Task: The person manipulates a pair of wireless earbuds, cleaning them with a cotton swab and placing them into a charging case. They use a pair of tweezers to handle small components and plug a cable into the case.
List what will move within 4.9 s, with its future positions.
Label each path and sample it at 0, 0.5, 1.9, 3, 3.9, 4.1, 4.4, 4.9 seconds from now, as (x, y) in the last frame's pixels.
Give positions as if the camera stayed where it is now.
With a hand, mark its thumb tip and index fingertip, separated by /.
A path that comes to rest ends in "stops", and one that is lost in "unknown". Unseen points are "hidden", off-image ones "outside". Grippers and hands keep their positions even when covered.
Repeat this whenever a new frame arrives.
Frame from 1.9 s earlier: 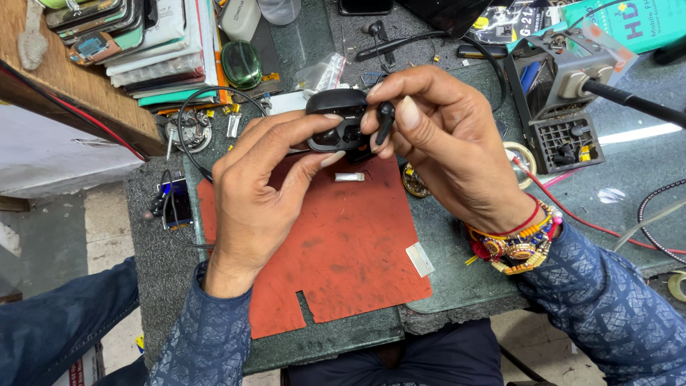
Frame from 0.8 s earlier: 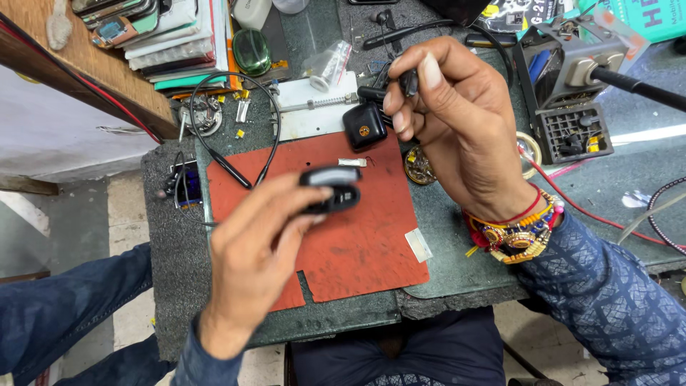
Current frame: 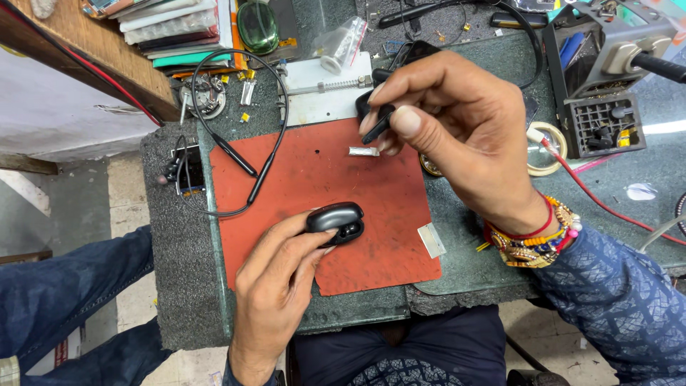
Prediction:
glossy black earbud charging case: (337, 223) (339, 224) (327, 220) (323, 213) (309, 227) (316, 216) (350, 224) (342, 207)
black wireless earbud: (378, 124) (375, 130) (345, 221) hidden hidden hidden hidden hidden
left hand: (318, 248)/(327, 228) (324, 252)/(334, 225) (330, 250)/(323, 220) (333, 243)/(312, 206) (299, 242)/(290, 201) (308, 238)/(296, 205) (349, 235)/(329, 199) (349, 226)/(332, 187)
right hand: (401, 113)/(390, 104) (396, 121)/(387, 108) (359, 227)/(350, 208) (350, 219)/(338, 211) (381, 141)/(381, 134) (536, 117)/(509, 119) (540, 302)/(544, 295) outside

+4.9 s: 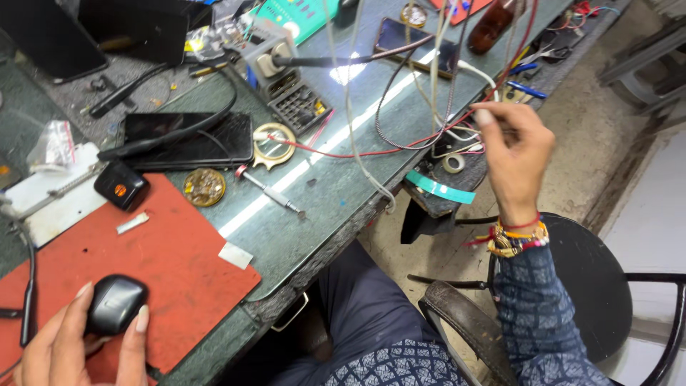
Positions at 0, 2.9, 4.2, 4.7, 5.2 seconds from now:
glossy black earbud charging case: (116, 305) (125, 290) hidden hidden hidden
left hand: (139, 316)/(89, 294) (143, 288)/(95, 276) unknown

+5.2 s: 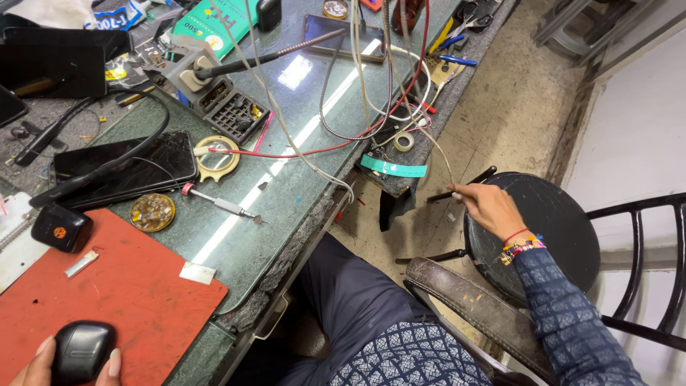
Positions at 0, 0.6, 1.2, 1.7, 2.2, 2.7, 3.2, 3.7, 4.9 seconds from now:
glossy black earbud charging case: hidden (86, 353) (74, 381) (80, 373) (83, 375) (71, 379) (82, 375) (83, 377) outside
off-white charging cable: (437, 148) (407, 162) (247, 235) (247, 237) (242, 242) (239, 244) (239, 239) (238, 240) (235, 245)
right hand: (462, 195)/(455, 187) (371, 238)/(356, 226) (128, 376)/(111, 368) (136, 368)/(127, 361) (135, 375)/(123, 368) (130, 377)/(115, 372) (130, 376)/(112, 372) (127, 379)/(113, 376) outside/(102, 379)

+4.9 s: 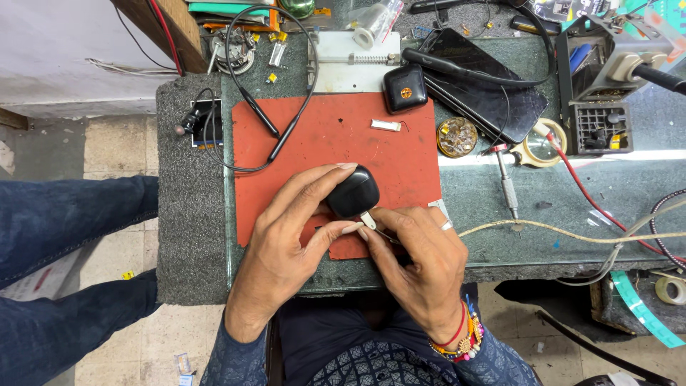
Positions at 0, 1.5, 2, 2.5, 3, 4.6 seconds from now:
glossy black earbud charging case: (353, 192) (380, 337) (381, 332) (382, 333) (388, 338) (380, 202)
off-white charging cable: (541, 226) (597, 258) stops
left hand: (353, 229)/(348, 166) (384, 359)/(377, 311) (382, 353)/(378, 307) (382, 352)/(378, 308) (402, 359)/(382, 307) (386, 213)/(380, 182)
right hand: (365, 230)/(374, 215) (390, 346)/(391, 320) (390, 343)/(390, 317) (391, 345)/(393, 318) (398, 342)/(397, 314) outside

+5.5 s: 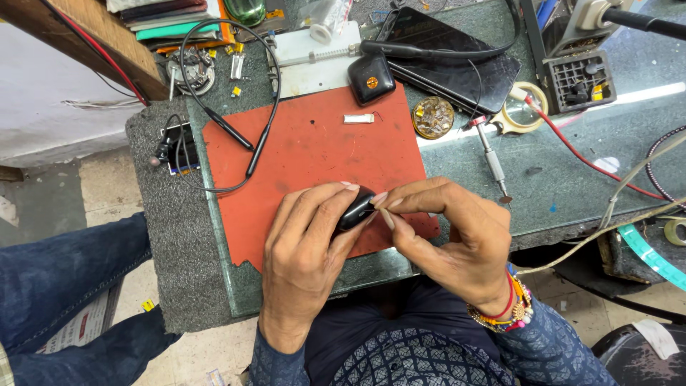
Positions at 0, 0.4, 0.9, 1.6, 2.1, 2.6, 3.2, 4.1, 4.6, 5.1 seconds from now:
right hand: (390, 217)/(401, 203) (381, 218)/(396, 216) (394, 216)/(401, 205) (397, 204)/(403, 195) (397, 215)/(410, 205) (391, 221)/(403, 213) (401, 210)/(409, 204) (390, 224)/(408, 222) (390, 226)/(402, 220) (394, 221)/(400, 209)

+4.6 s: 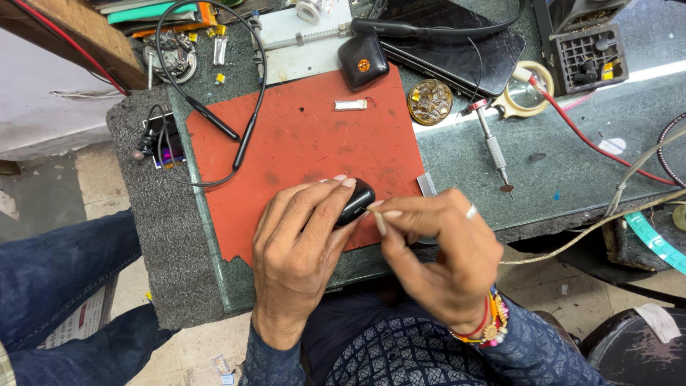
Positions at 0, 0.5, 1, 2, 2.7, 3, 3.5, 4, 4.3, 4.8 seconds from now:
glossy black earbud charging case: (354, 203) (350, 203) (351, 204) (349, 202) (351, 202) (351, 202) (352, 201) (351, 202) (353, 201) (328, 186)
thin metal pin: (370, 210) (367, 208) (369, 209) (367, 209) (367, 211) (366, 213) (372, 211) (369, 209) (379, 207) (413, 152)
left hand: (358, 215)/(351, 179) (355, 216)/(350, 182) (354, 216)/(353, 183) (354, 216)/(348, 183) (353, 215)/(347, 183) (352, 219)/(352, 182) (352, 215)/(351, 182) (354, 215)/(350, 183) (356, 214)/(350, 182) (327, 202)/(325, 167)
right hand: (384, 219)/(396, 214) (390, 213)/(395, 201) (388, 209)/(394, 200) (390, 213)/(396, 206) (386, 217)/(398, 215) (384, 220)/(393, 214) (387, 213)/(400, 207) (387, 211)/(400, 206) (399, 205)/(412, 200) (428, 160)/(436, 156)

